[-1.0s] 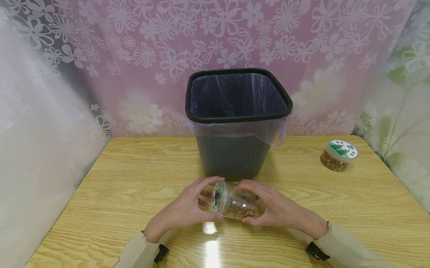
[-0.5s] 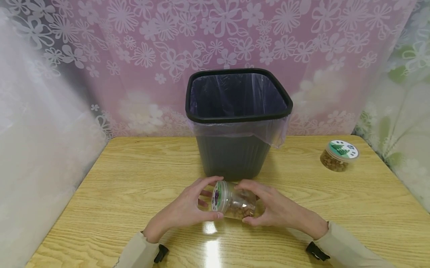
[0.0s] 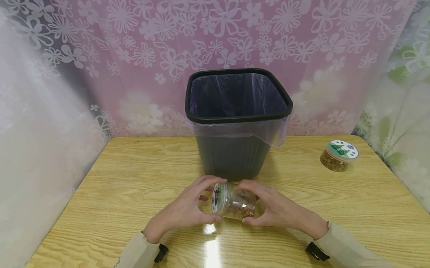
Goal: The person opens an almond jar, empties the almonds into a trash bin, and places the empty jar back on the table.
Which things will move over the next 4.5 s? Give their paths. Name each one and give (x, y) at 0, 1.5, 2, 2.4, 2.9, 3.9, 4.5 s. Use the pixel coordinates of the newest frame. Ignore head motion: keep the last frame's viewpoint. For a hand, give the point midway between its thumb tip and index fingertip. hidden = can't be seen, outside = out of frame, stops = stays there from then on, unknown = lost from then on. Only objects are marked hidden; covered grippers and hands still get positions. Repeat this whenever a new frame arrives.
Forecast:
clear plastic jar: (239, 202) (238, 203) (237, 203) (238, 203) (241, 202) (248, 201) (253, 200)
jar lid with white inside: (219, 199) (216, 198) (214, 200) (207, 202) (204, 203) (194, 203) (195, 203)
left hand: (228, 198) (225, 196) (222, 195) (214, 197) (212, 198) (201, 201) (201, 203)
right hand: (243, 203) (243, 206) (243, 205) (243, 204) (246, 201) (252, 200) (257, 200)

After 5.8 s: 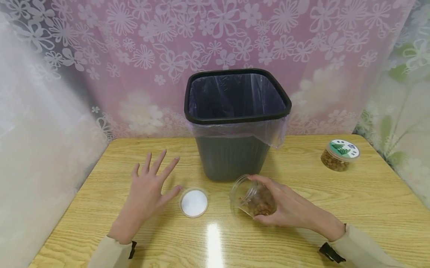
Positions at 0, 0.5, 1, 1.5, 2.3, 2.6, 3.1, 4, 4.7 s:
clear plastic jar: (254, 198) (261, 195) (279, 184) (294, 175) (313, 162) (316, 157) (324, 142) (327, 129) (328, 117)
left hand: (185, 172) (179, 160) (179, 156) (184, 150) (210, 140) (216, 138) (226, 136) (231, 133) (232, 134)
right hand: (256, 196) (264, 195) (283, 183) (300, 174) (318, 163) (323, 155) (334, 142) (337, 128) (337, 119)

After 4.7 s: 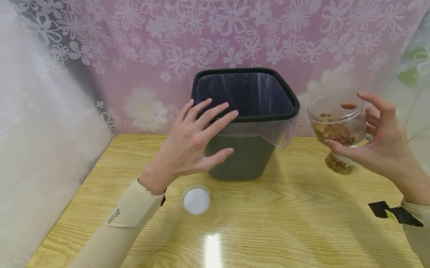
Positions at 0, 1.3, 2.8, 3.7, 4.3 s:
clear plastic jar: (338, 119) (324, 78) (299, 61) stops
right hand: (347, 121) (330, 84) (297, 74) stops

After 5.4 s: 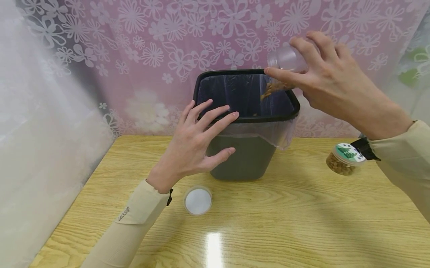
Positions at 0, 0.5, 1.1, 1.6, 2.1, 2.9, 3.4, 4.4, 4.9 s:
clear plastic jar: (292, 63) (290, 64) (283, 70) (274, 74) (277, 73) (283, 72) (285, 71) (308, 74) (317, 80)
right hand: (288, 80) (287, 80) (282, 82) (278, 84) (280, 84) (284, 83) (287, 84) (310, 83) (319, 86)

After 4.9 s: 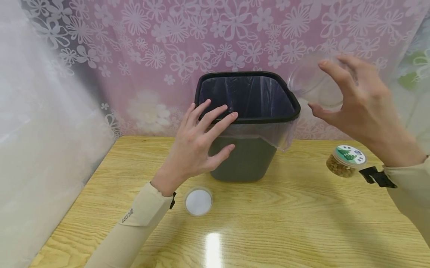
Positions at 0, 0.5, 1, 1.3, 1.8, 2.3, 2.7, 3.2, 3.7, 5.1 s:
clear plastic jar: (318, 82) (330, 88) (337, 99) (338, 105) (336, 114) (335, 123) (335, 129) (333, 138) (329, 146) (310, 168)
right hand: (320, 88) (335, 88) (345, 102) (347, 108) (346, 119) (346, 128) (345, 134) (342, 143) (339, 151) (318, 170)

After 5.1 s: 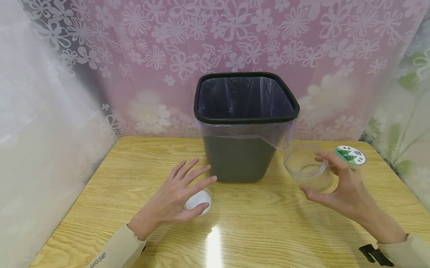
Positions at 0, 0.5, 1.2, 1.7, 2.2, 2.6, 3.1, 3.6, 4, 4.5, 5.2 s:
clear plastic jar: (310, 168) (303, 176) (292, 186) (283, 190) (270, 193) (260, 197) (252, 201) (245, 201) (235, 200) (231, 199) (231, 200)
left hand: (216, 191) (218, 193) (212, 190) (207, 188) (204, 186) (202, 183) (200, 183) (196, 181) (191, 180) (189, 179) unknown
right hand: (317, 170) (311, 178) (299, 186) (290, 189) (277, 193) (267, 197) (261, 203) (253, 201) (244, 202) (239, 200) (236, 200)

